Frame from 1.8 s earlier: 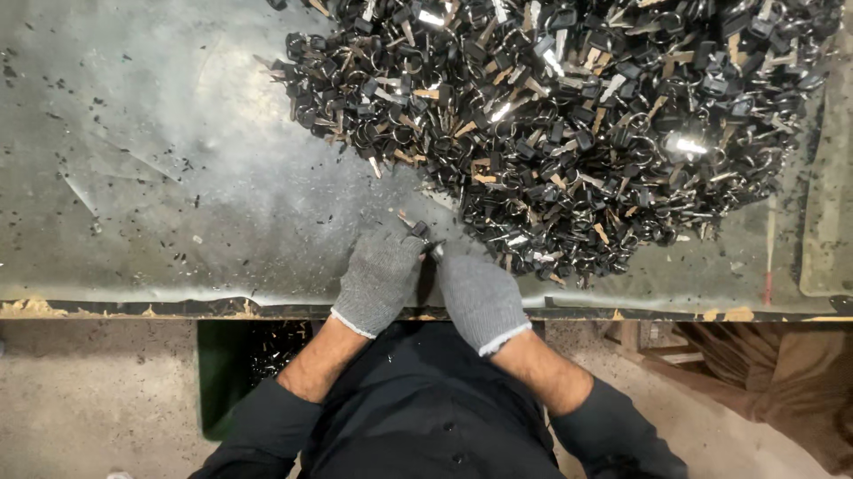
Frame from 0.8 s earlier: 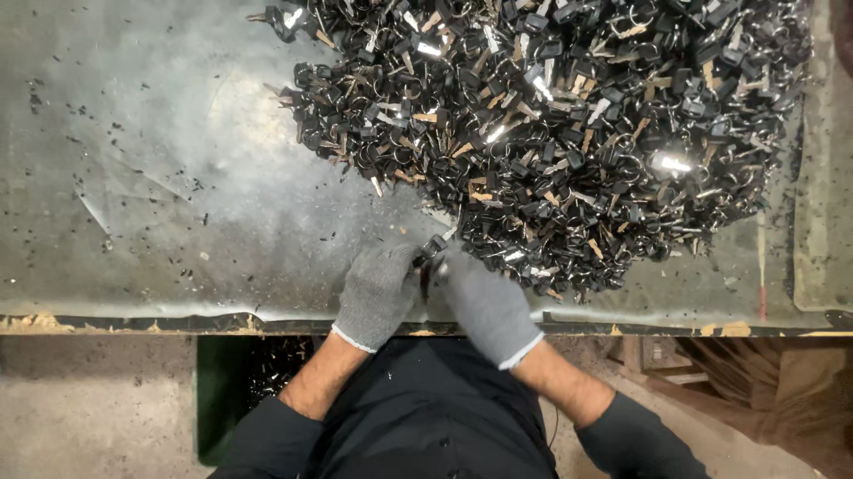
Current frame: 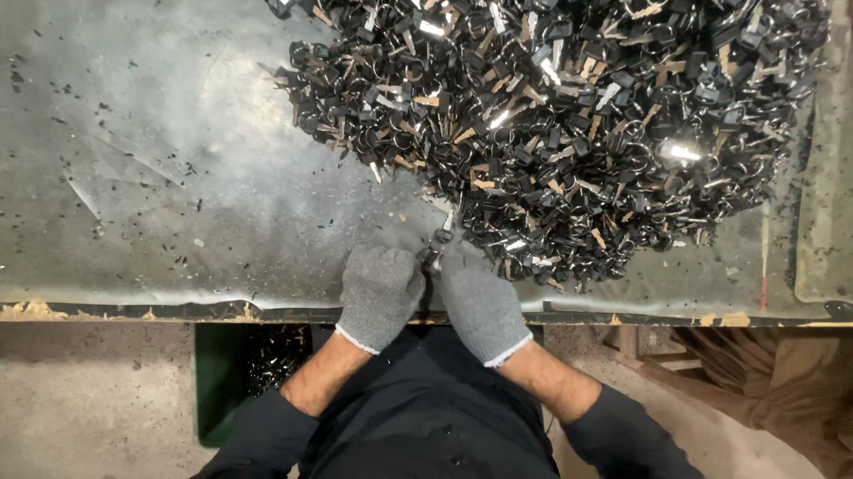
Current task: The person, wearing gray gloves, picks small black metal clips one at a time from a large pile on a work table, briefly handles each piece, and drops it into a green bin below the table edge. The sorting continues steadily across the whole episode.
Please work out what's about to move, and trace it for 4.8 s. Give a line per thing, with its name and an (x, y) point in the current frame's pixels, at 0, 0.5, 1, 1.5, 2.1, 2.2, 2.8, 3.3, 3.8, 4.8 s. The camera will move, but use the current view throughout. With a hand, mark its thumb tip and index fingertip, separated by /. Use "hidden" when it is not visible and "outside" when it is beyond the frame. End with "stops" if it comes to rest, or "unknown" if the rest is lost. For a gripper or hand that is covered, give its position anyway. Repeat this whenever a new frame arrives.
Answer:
black-headed keys on a ring: (441, 239) (434, 248) (439, 240) (430, 242) (429, 224) (429, 224) (436, 243) hidden hidden hidden
black-headed keys on a ring: hidden hidden hidden hidden hidden hidden hidden hidden (450, 235) (426, 249)
left hand: (413, 269)/(412, 266) (428, 280)/(416, 273) (417, 248)/(413, 228) (413, 259)/(413, 246) (412, 259)/(430, 236) (412, 262)/(428, 237) (412, 271)/(414, 265) (358, 287)/(355, 282) (445, 258)/(439, 218) (416, 256)/(417, 234)
right hand: (453, 271)/(461, 234) (447, 270)/(463, 262) (460, 269)/(473, 261) (447, 265)/(458, 255) (450, 264)/(453, 232) (436, 265)/(445, 251) (449, 274)/(457, 255) (448, 279)/(460, 256) (446, 297)/(452, 260) (449, 273)/(464, 255)

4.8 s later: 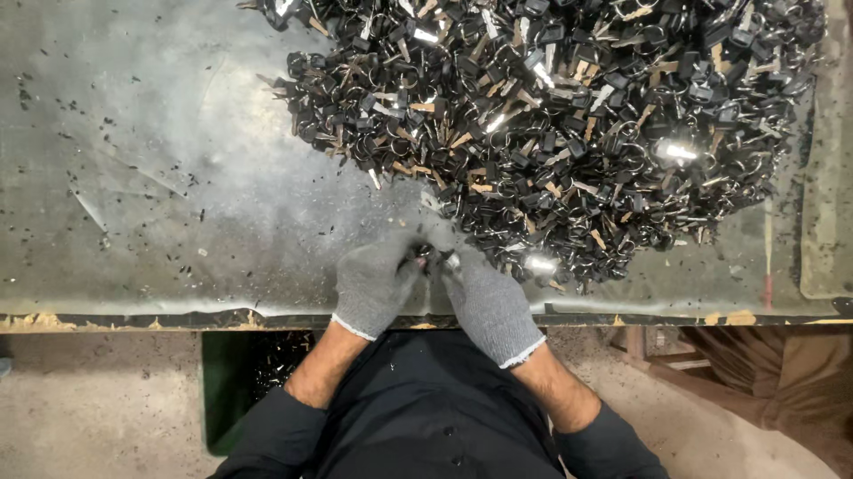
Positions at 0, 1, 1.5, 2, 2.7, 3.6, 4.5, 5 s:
black-headed keys on a ring: (426, 253) (430, 248) (433, 240) (426, 232) (427, 242) (430, 228) (432, 244) hidden
left hand: (417, 260)/(418, 238) (421, 255)/(427, 239) (418, 239)/(432, 216) (413, 253)/(417, 231) (417, 253)/(409, 196) (409, 249)/(405, 211) (412, 261)/(410, 256) (362, 286)/(370, 283)
right hand: (450, 276)/(464, 259) (447, 268)/(457, 257) (426, 287)/(444, 276) (436, 264)/(450, 241) (452, 269)/(461, 248) (445, 253)/(459, 249) (446, 267)/(452, 264) (442, 280)/(444, 262)

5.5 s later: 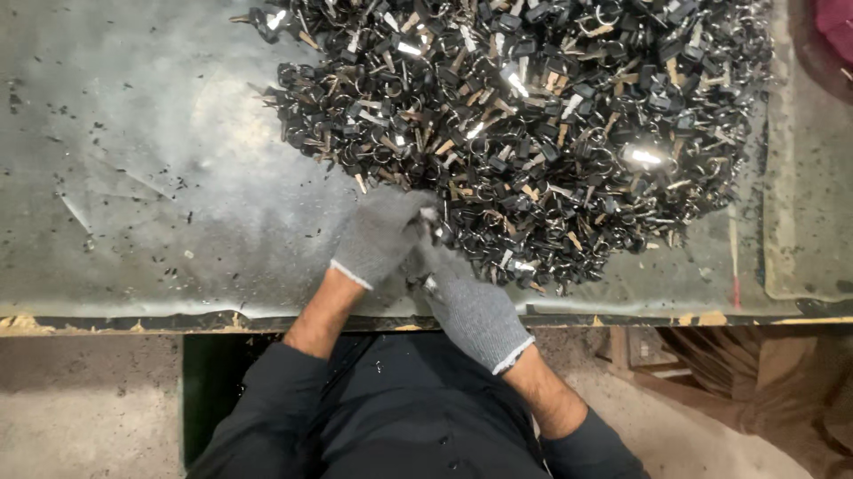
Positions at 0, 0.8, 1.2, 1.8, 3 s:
black-headed keys on a ring: (439, 226) (417, 242) (422, 245) (415, 246) (410, 247)
left hand: (421, 220)/(426, 206) (401, 263)/(406, 240) (405, 265)/(409, 254) (401, 264)/(401, 258) (402, 272)/(396, 266)
right hand: (431, 300)/(438, 249) (422, 273)/(435, 260) (431, 282)/(438, 268) (423, 267)/(434, 260) (428, 272)/(444, 255)

